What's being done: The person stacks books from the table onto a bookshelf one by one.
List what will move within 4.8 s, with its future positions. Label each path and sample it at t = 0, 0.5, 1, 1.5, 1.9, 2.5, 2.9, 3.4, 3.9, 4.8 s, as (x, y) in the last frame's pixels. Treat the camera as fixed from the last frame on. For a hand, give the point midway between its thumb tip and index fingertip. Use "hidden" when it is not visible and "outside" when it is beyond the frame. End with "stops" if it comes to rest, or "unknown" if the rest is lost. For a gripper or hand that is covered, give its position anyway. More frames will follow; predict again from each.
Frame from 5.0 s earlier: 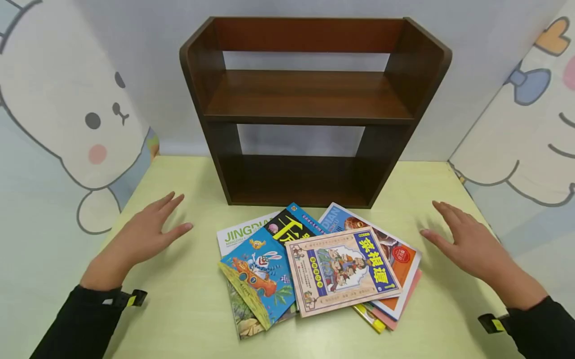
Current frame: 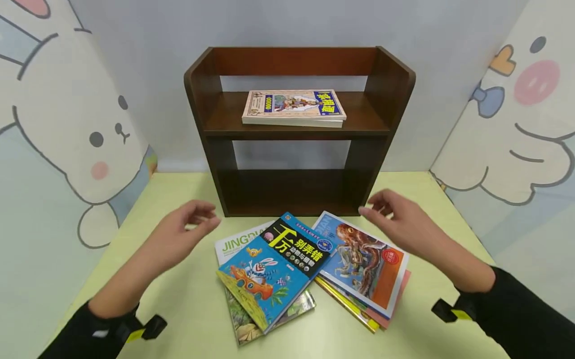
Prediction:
blue and black book with rabbit cover: (277, 269) (277, 269) (269, 276) (270, 280) (277, 278) (290, 234) (294, 195) (295, 182) stops
left hand: (222, 210) (218, 259) (227, 276) (225, 271) (232, 263) (245, 227) (264, 190) (270, 177) (275, 180) (281, 188)
right hand: (368, 206) (368, 225) (322, 244) (322, 259) (326, 256) (337, 224) (334, 193) (331, 179) (332, 182) (339, 202)

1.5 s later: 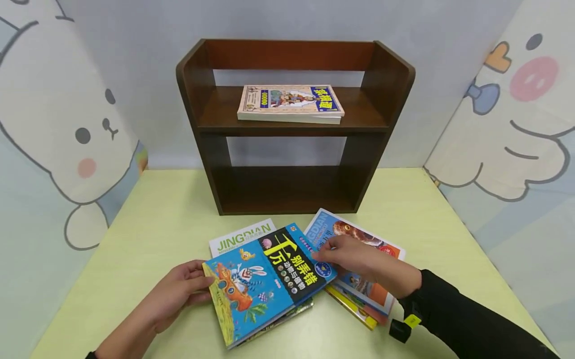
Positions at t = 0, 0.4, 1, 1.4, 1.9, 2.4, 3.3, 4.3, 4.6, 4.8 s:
blue and black book with rabbit cover: (268, 280) (276, 279) (289, 233) (292, 194) (292, 180) stops
blue and orange book with octopus cover: (357, 244) (357, 244) (357, 244) (357, 244) (357, 244) (357, 244) (357, 244) (353, 256) (352, 249) (341, 241)
left hand: (221, 272) (228, 263) (241, 226) (260, 188) (266, 175) (271, 178) (277, 186) (316, 233) (314, 231) (303, 224)
right hand: (320, 258) (324, 254) (334, 222) (331, 190) (327, 176) (328, 179) (336, 199) (391, 246) (386, 235) (381, 227)

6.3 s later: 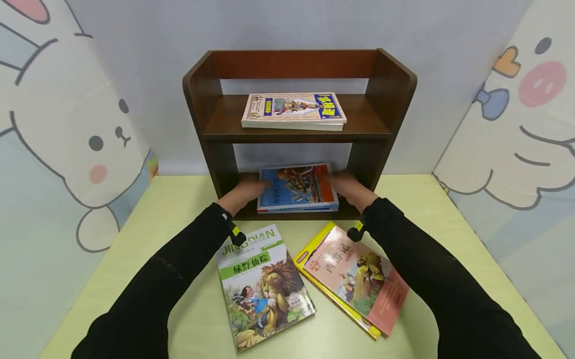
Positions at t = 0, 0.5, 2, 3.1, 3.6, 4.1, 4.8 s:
green and white book with lion cover: (264, 283) (264, 283) (260, 284) (280, 264) (296, 211) (300, 189) (298, 187)
left hand: (268, 179) (270, 181) (239, 241) (242, 232) (260, 195) (270, 187) (268, 193)
right hand: (331, 177) (332, 181) (298, 292) (325, 252) (332, 196) (332, 167) (329, 166)

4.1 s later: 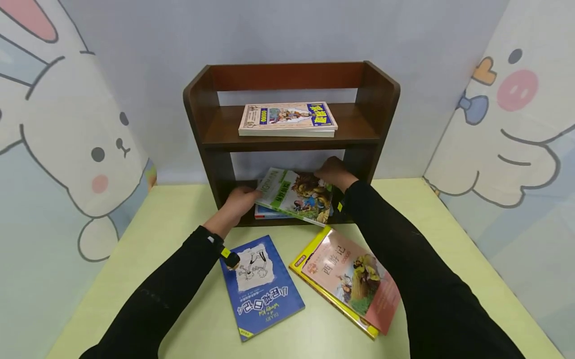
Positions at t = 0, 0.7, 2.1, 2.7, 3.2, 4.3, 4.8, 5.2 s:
pink illustrated book: (353, 278) (353, 278) (353, 278) (359, 274) (346, 254) (295, 186) stops
left hand: (267, 192) (265, 199) (265, 249) (322, 256) (309, 249) (269, 189) stops
right hand: (326, 172) (324, 171) (402, 262) (387, 268) (373, 239) (317, 169) (323, 168) (319, 173)

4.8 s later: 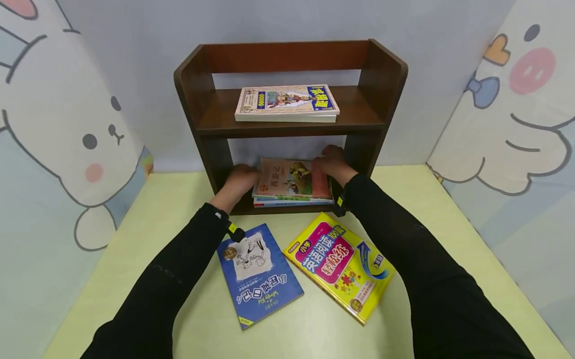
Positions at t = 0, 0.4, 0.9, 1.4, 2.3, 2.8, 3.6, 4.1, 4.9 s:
yellow workbook with magenta title: (340, 264) (340, 264) (340, 264) (340, 264) (322, 253) (297, 198) (292, 165) (292, 177) (290, 175)
left hand: (261, 177) (264, 177) (256, 232) (270, 227) (294, 227) (267, 192) (266, 166) (263, 177) (241, 225)
right hand: (324, 156) (320, 161) (364, 228) (395, 258) (368, 243) (338, 199) (327, 161) (329, 171) (325, 232)

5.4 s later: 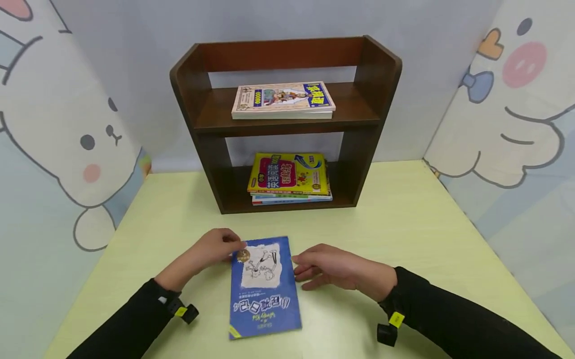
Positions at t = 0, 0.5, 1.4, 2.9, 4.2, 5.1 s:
dark blue Wimpy Kid book: (263, 285) (274, 280) (290, 205) (290, 178) (295, 175) hidden
left hand: (247, 244) (255, 241) (270, 190) (251, 212) (261, 168) unknown
right hand: (298, 261) (299, 242) (313, 177) (341, 209) (333, 186) unknown

